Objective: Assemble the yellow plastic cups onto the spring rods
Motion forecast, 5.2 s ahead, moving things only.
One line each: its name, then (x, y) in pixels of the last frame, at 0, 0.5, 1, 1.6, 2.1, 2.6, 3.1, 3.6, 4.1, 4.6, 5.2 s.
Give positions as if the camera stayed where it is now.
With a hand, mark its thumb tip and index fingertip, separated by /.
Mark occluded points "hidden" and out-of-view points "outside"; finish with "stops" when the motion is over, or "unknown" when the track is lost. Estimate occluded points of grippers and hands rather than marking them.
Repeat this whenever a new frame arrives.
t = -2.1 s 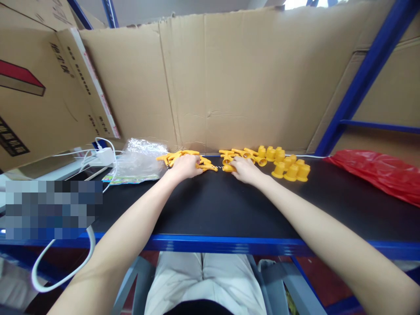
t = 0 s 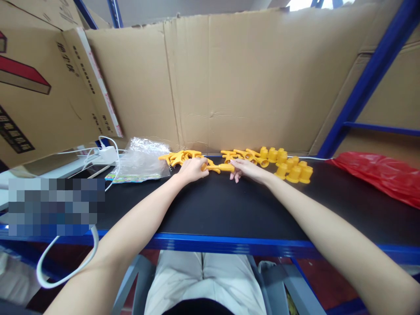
right hand: (230, 161)/(229, 167) (230, 160)/(232, 173) (230, 168)/(231, 172) (228, 171)/(230, 168) (229, 169)/(234, 174) (229, 167)/(234, 173) (226, 173)/(224, 163) (226, 171)/(222, 170) (226, 172)/(221, 169) (224, 174)/(224, 173) (226, 173)/(229, 177)

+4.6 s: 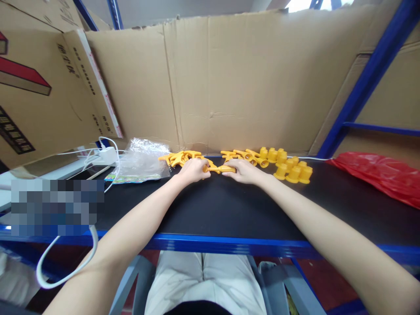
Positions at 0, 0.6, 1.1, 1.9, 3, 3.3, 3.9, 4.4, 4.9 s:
right hand: (224, 174)/(224, 173) (226, 173)/(229, 177) (222, 175)/(223, 171) (224, 176)/(226, 173) (228, 171)/(230, 170) (224, 171)/(225, 171) (225, 174)/(228, 175) (224, 177)/(230, 177) (227, 176)/(220, 163)

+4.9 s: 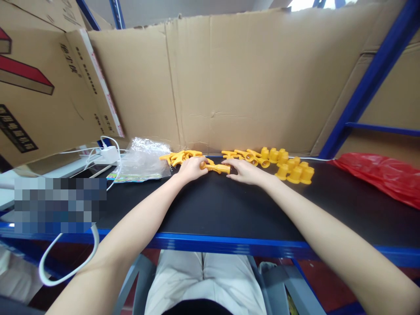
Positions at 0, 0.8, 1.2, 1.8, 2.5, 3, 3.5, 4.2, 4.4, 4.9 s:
yellow T-handle spring rod: (211, 166) (236, 144) hidden hidden (253, 152) (253, 152) (253, 152) (253, 152) (253, 152) hidden
yellow plastic cup: (224, 169) (246, 152) hidden hidden (263, 162) (263, 162) (263, 162) (263, 162) (263, 162) hidden
yellow plastic cup: (282, 172) (282, 172) (282, 172) (282, 172) (261, 172) (245, 172) (236, 173) (227, 171) stops
left hand: (206, 169)/(208, 163) (211, 173)/(215, 167) (211, 175)/(216, 170) (211, 175)/(217, 170) (204, 170)/(213, 168) (209, 174)/(211, 171) (209, 175)/(210, 172) (206, 174)/(207, 168) stops
right hand: (228, 176)/(221, 163) (243, 157)/(244, 150) (240, 160)/(239, 154) (241, 161)/(238, 149) unknown

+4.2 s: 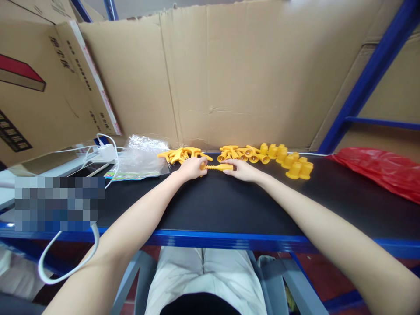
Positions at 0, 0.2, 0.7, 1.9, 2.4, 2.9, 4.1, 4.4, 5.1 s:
right hand: (225, 171)/(221, 163) (228, 174)/(226, 164) (228, 162)/(230, 168) (229, 163)/(231, 172) (229, 158)/(231, 171) (228, 166)/(230, 167) (228, 172)/(227, 164) (228, 166)/(229, 168) (229, 171)/(227, 164)

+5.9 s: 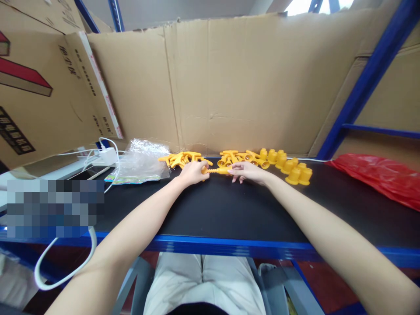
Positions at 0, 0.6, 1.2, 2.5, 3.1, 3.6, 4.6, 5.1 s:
yellow T-handle spring rod: (211, 171) (236, 142) (241, 151) (251, 154) hidden hidden hidden hidden
yellow plastic cup: (224, 171) (252, 148) (254, 155) (261, 161) hidden hidden hidden hidden
yellow T-handle spring rod: hidden (205, 162) (205, 162) (205, 162) (205, 164) (204, 166) (213, 172) (214, 173)
yellow plastic cup: (293, 177) (293, 177) (293, 177) hidden (249, 172) (232, 173) (234, 176) (238, 174)
left hand: (207, 174)/(207, 169) (207, 171)/(208, 161) (207, 173)/(206, 168) (203, 171)/(204, 169) (199, 169)/(204, 166) (199, 166)/(201, 164) (216, 180)/(217, 166) (209, 173)/(211, 169)
right hand: (227, 172)/(227, 171) (245, 152)/(248, 144) (248, 162)/(237, 153) unknown

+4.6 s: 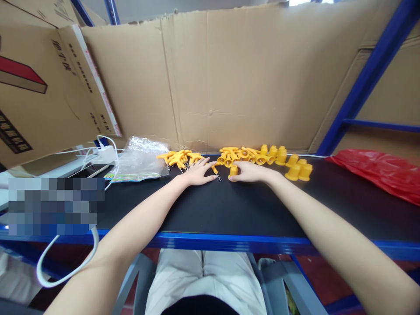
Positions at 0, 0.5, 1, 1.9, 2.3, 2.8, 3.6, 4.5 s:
yellow plastic cup: (234, 172) (238, 170) (234, 171) (227, 169) (227, 168) (228, 169) (227, 167) (225, 165)
left hand: (216, 177)/(217, 163) (209, 170)/(210, 166) (206, 172)/(210, 168) (207, 172)/(210, 167) (210, 174)/(209, 169) (210, 173)/(210, 167) (208, 171)/(207, 164) (205, 170)/(206, 162)
right hand: (231, 179)/(234, 174) (243, 174)/(241, 172) (235, 175)/(234, 172) (229, 173)/(224, 168) (229, 172)/(223, 165) (229, 173)/(224, 165) (228, 172)/(223, 165) (229, 166)/(227, 163)

